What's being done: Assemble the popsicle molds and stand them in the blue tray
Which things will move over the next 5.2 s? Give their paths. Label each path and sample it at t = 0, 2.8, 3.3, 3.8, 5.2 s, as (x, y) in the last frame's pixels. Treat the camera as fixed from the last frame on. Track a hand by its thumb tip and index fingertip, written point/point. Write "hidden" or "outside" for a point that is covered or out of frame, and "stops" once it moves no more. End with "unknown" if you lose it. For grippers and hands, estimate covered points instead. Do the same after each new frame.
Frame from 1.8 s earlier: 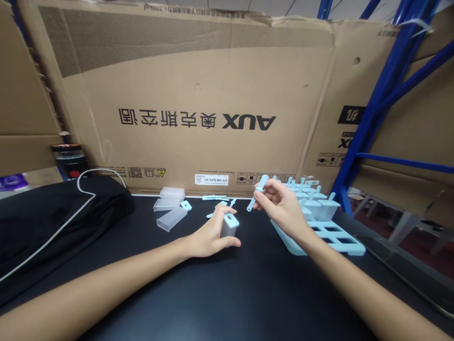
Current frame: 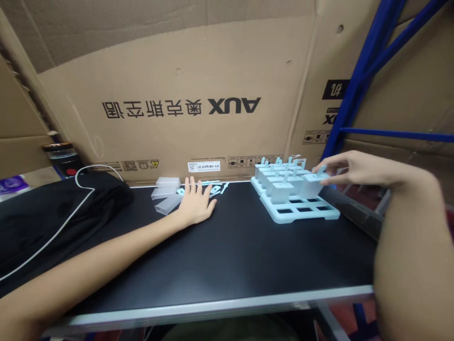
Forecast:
clear popsicle mold with blue lid: (314, 185) (304, 190) (300, 190) stops
clear plastic mold cup: (167, 206) (167, 206) (168, 204) (188, 234) (212, 216)
light blue slotted lid: hidden (215, 190) (215, 190) (215, 190) (228, 198)
left hand: (216, 200)/(210, 184) (192, 195)/(197, 182) (182, 198)/(180, 182) (209, 219)/(201, 211) (210, 221)/(212, 218)
right hand: (318, 184)/(319, 178) (294, 181)/(301, 183) (293, 159)/(308, 163) (215, 210)/(211, 198) (230, 198)/(227, 195)

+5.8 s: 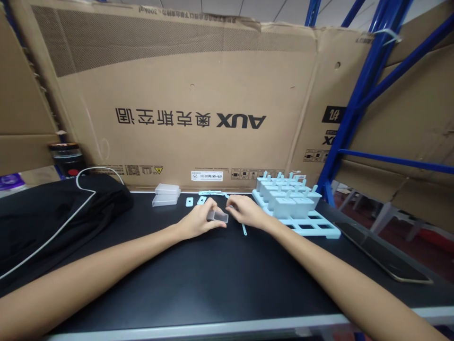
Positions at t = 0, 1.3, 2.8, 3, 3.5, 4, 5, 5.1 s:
clear plastic mold cup: (219, 216) (208, 224) (223, 223) (222, 221) (221, 221) (221, 221) (226, 223) (226, 224)
light blue slotted lid: hidden (213, 208) (222, 211) (223, 210) (221, 209) (222, 208) (226, 207) (226, 207)
light blue popsicle stick: (243, 227) hidden (232, 205) (237, 195) (233, 195) (233, 195) hidden hidden
left hand: (225, 225)/(215, 213) (216, 205)/(212, 208) (229, 223)/(229, 204) (229, 222)/(229, 207) (229, 221)/(229, 207) (228, 220)/(226, 212) (227, 225)/(221, 220) (227, 225)/(220, 220)
right hand: (229, 209)/(228, 210) (225, 213)/(212, 213) (230, 207)/(231, 204) (233, 198)/(236, 194) (228, 198)/(231, 195) (229, 197)/(231, 195) (218, 215)/(224, 201) (220, 213)/(224, 205)

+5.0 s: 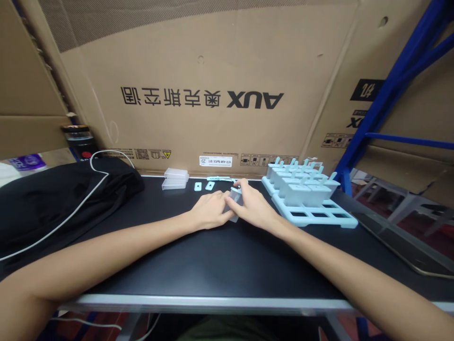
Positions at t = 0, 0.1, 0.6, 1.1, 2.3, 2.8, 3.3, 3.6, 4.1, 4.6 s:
clear plastic mold cup: (235, 207) (235, 208) (345, 186) (332, 196) (334, 196) stops
clear plastic mold cup: (174, 184) (174, 184) (174, 184) (174, 184) (174, 184) (174, 184) (174, 184) (182, 185) (196, 188) (213, 204)
light blue slotted lid: (236, 191) (235, 191) (355, 173) (334, 185) (337, 188) stops
light blue slotted lid: (198, 187) (198, 187) (198, 187) (198, 187) (198, 187) (198, 187) (198, 187) (198, 187) (212, 188) (217, 195)
light blue popsicle stick: hidden hidden (366, 166) hidden hidden hidden (342, 183) stops
left hand: (236, 209)/(229, 204) (236, 209)/(229, 204) (236, 208)/(230, 207) (235, 209)/(229, 209) (231, 209)/(228, 210) (230, 209)/(228, 210) (216, 191)/(212, 182) (199, 185)/(190, 170) (196, 193)/(187, 191) (219, 215)/(205, 210)
right hand: (227, 199)/(233, 185) (229, 197)/(233, 190) (344, 178)/(356, 173) (332, 189)/(338, 184) (334, 188)/(344, 193) (334, 183)/(354, 179) (345, 148)/(349, 150) (233, 194)/(232, 187) (226, 194)/(220, 193) (232, 202)/(226, 200)

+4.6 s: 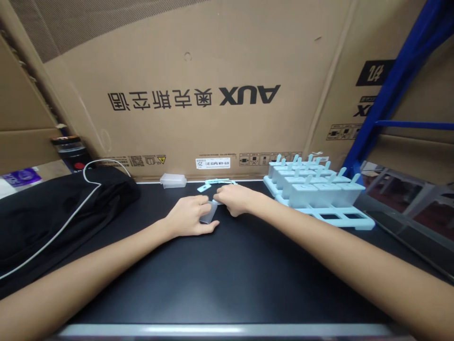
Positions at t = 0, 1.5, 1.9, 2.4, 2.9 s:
clear plastic mold cup: (209, 212) (222, 207) (222, 208) (225, 215) (229, 212)
light blue slotted lid: (215, 201) (229, 206) (228, 206) (230, 213) (232, 200)
light blue popsicle stick: (236, 188) (236, 188) (236, 188) (237, 187) (248, 209)
left hand: (217, 224)/(202, 219) (235, 224)/(230, 184) (233, 218)/(231, 192) (234, 219)/(234, 208) (229, 209)/(224, 197)
right hand: (231, 207)/(224, 206) (228, 206)/(237, 223) (227, 206)/(233, 223) (243, 199)/(236, 194) (255, 214)/(253, 208)

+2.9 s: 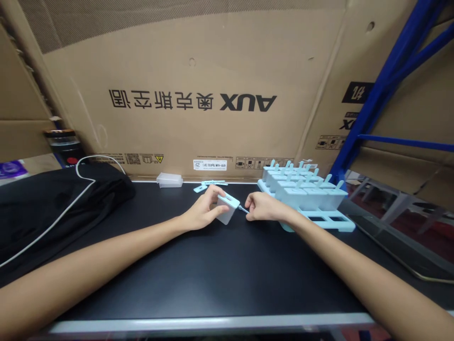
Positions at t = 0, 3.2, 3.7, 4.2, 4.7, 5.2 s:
clear plastic mold cup: (226, 211) (346, 210) stops
clear plastic mold cup: (170, 179) (170, 179) (170, 179) (173, 178) (177, 169) (215, 199)
light blue slotted lid: (229, 200) (351, 202) stops
light blue slotted lid: hidden hidden hidden (213, 185) (212, 185) (219, 164)
light blue popsicle stick: (243, 209) (356, 194) stops
right hand: (250, 215)/(248, 209) (331, 175)/(351, 179) (221, 190)/(218, 184) (225, 189)/(220, 183) (220, 189)/(216, 186) (223, 170)/(226, 171)

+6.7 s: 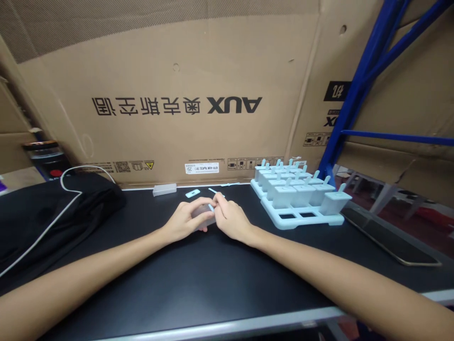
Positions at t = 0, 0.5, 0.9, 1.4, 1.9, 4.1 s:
clear plastic mold cup: (203, 215) (197, 213) (206, 210) (207, 211) (211, 214) (310, 205)
clear plastic mold cup: (165, 189) (165, 189) (165, 189) (165, 189) (165, 189) (175, 191)
light blue slotted lid: (211, 207) (202, 203) (206, 198) (208, 198) (211, 200) (313, 194)
light blue popsicle stick: (212, 190) (211, 199) (220, 180) (214, 185) (208, 197) (324, 186)
left hand: (212, 213)/(216, 206) (209, 207)/(202, 202) (210, 207)/(202, 198) (213, 208)/(217, 203) (216, 212)/(221, 209) (180, 193)/(173, 187)
right hand: (215, 205)/(214, 207) (219, 203)/(217, 204) (231, 178)/(230, 175) (223, 174)/(228, 170) (209, 199)/(214, 199) (306, 165)/(320, 173)

